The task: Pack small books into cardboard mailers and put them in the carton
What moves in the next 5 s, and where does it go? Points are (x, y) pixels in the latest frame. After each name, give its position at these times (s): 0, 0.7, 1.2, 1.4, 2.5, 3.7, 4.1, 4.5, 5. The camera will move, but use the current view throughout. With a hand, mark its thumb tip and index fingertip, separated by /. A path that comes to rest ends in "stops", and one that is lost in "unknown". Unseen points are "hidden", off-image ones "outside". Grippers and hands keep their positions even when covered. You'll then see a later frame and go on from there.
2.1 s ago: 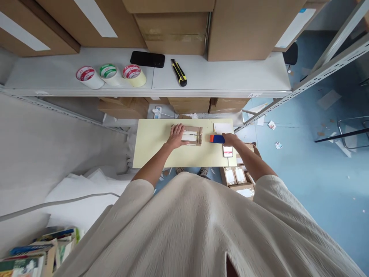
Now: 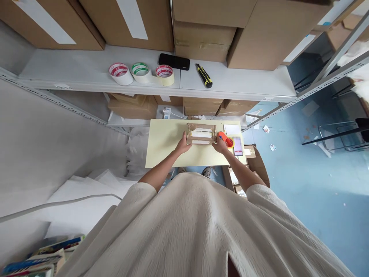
brown cardboard mailer: (201, 134) (193, 134) stops
orange and blue tape dispenser: (225, 140) (225, 140) (225, 139) (225, 139) hidden (223, 152) (217, 154) (214, 156) (214, 156)
left hand: (191, 143)/(184, 129) (193, 142)/(193, 133) (200, 144)/(201, 135) (200, 142)/(200, 134) (200, 135)/(199, 130) (209, 129)/(211, 122) (210, 133)/(211, 124) (206, 138)/(208, 132) (207, 140)/(208, 137)

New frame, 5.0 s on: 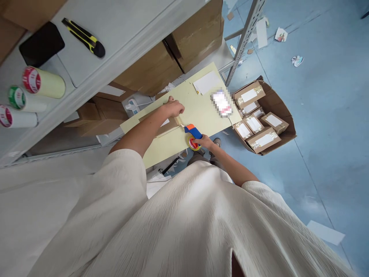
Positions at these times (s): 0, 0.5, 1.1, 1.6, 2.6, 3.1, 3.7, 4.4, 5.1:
brown cardboard mailer: (164, 122) (159, 123) (164, 120) (162, 117) (154, 118) (159, 113) stops
left hand: (183, 117)/(184, 111) (180, 130)/(183, 114) (178, 104)/(168, 93) (180, 131)/(179, 113) (177, 124)/(171, 104) (178, 103)/(167, 90) (177, 129)/(176, 109) (181, 107)/(170, 94) (176, 109)/(166, 99)
right hand: (193, 142)/(196, 140) (196, 139)/(199, 137) (191, 136)/(196, 135) (196, 139)/(198, 137) (193, 135)/(196, 134) (193, 136)/(197, 135) (196, 134)/(200, 132) (195, 137)/(199, 136) (190, 138)/(192, 134)

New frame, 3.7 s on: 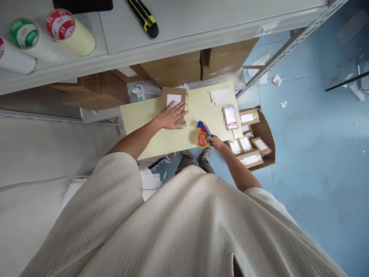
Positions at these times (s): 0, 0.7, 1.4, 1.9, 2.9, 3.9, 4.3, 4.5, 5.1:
brown cardboard mailer: (174, 106) (173, 104) (173, 106) (172, 112) (171, 123) (169, 123) (170, 122) (170, 122) (170, 113)
orange and blue tape dispenser: (203, 134) (203, 136) (193, 135) (193, 132) (208, 105) (219, 0) outside stops
left hand: (186, 128)/(189, 110) (195, 109)/(188, 94) (190, 109)/(182, 97) unknown
right hand: (202, 138)/(205, 137) (201, 140)/(203, 140) (195, 140)/(197, 137) (198, 137)/(198, 132) (214, 109)/(219, 110) (228, 11)/outside (191, 106)/(194, 101) (182, 119)/(186, 115) (173, 116)/(184, 102)

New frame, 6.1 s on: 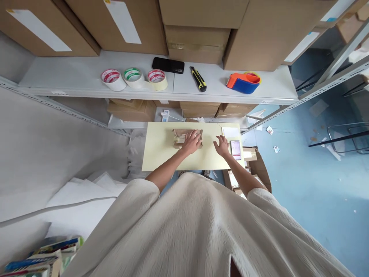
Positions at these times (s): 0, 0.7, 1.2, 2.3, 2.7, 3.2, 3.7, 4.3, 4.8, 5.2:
white shipping label: (231, 132) (231, 132) (231, 130) (232, 130) (231, 130) (231, 131) (231, 129) (236, 130) (240, 129) (240, 132)
left hand: (200, 141)/(202, 136) (219, 144)/(221, 141) (219, 145)/(221, 143) (227, 131)/(228, 133) (226, 134)/(226, 134) (226, 135)/(225, 135) (225, 134)/(225, 135) (224, 132)/(224, 132) (229, 134)/(232, 131) (229, 138)/(231, 129)
right hand: (214, 141)/(215, 136) (225, 139)/(225, 134) (229, 132)/(227, 134) (236, 129)/(232, 133) (235, 133)/(235, 132) (235, 133)/(235, 134) (236, 129)/(236, 133) (233, 133)/(234, 128) (239, 130)/(241, 130) (245, 131)/(244, 134)

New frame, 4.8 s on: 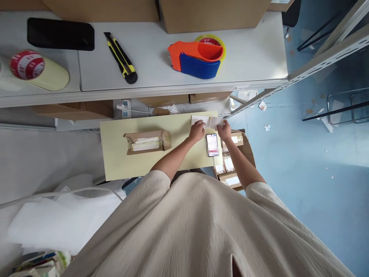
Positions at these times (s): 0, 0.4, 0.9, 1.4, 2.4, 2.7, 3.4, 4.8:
white shipping label: (216, 122) (218, 124) (224, 126) (202, 128) (103, 162) (91, 166) (89, 168) (101, 153)
left hand: (204, 129)/(207, 124) (206, 132)/(208, 120) (206, 132)/(208, 120) (196, 125)/(192, 124) (101, 162)/(101, 159) (91, 165)/(89, 164) (91, 167)/(85, 168) (62, 178)/(58, 176)
right hand: (216, 123)/(218, 122) (224, 122)/(223, 125) (228, 128)/(229, 130) (207, 128)/(211, 131) (97, 164)/(110, 159) (83, 171)/(99, 164) (81, 174)/(95, 167) (97, 150)/(106, 148)

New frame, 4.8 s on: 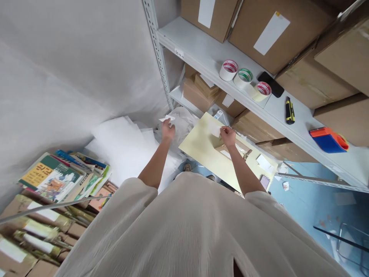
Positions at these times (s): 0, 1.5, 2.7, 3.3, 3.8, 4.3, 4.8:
brown cardboard mailer: (235, 149) (233, 148) (235, 149) (294, 206) (291, 250) (266, 227) (261, 215)
white shipping label: (216, 130) (235, 147) (238, 146) (294, 208) (293, 251) (266, 228) (261, 218)
left hand: (177, 123)/(174, 120) (226, 144)/(229, 142) (228, 143)/(224, 136) (279, 199)/(279, 185) (275, 237)/(281, 224) (254, 225)/(256, 212) (247, 211)/(248, 206)
right hand: (221, 128)/(220, 130) (241, 155)/(237, 152) (243, 156)/(241, 156) (297, 226)/(301, 221) (298, 270)/(301, 265) unknown

